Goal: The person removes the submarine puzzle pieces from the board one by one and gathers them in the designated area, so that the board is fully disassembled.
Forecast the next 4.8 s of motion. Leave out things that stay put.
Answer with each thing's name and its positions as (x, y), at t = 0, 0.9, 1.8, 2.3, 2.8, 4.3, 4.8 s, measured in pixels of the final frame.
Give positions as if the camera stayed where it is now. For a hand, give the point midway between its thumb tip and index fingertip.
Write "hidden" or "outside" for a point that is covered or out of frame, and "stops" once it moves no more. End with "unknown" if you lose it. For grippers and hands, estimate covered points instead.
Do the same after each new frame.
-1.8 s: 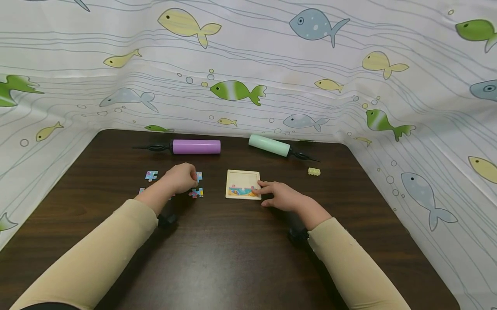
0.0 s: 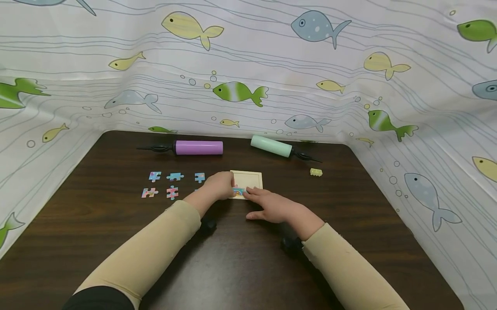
orange and blue corner puzzle piece: (235, 192) (205, 188) (141, 216) stops
left hand: (228, 192) (195, 186) unknown

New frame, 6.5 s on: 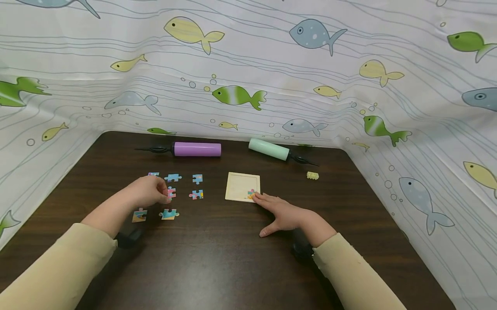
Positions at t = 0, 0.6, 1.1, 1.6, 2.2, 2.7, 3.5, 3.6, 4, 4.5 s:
yellow-orange corner puzzle piece: (252, 195) (252, 195) (252, 195) (254, 196) (254, 196) (255, 195) (223, 199) (216, 202) (200, 209) (197, 215)
left hand: (164, 202) (218, 195) (245, 196) (248, 196) (248, 196) (248, 191) (219, 192) (213, 195) (196, 203) unknown

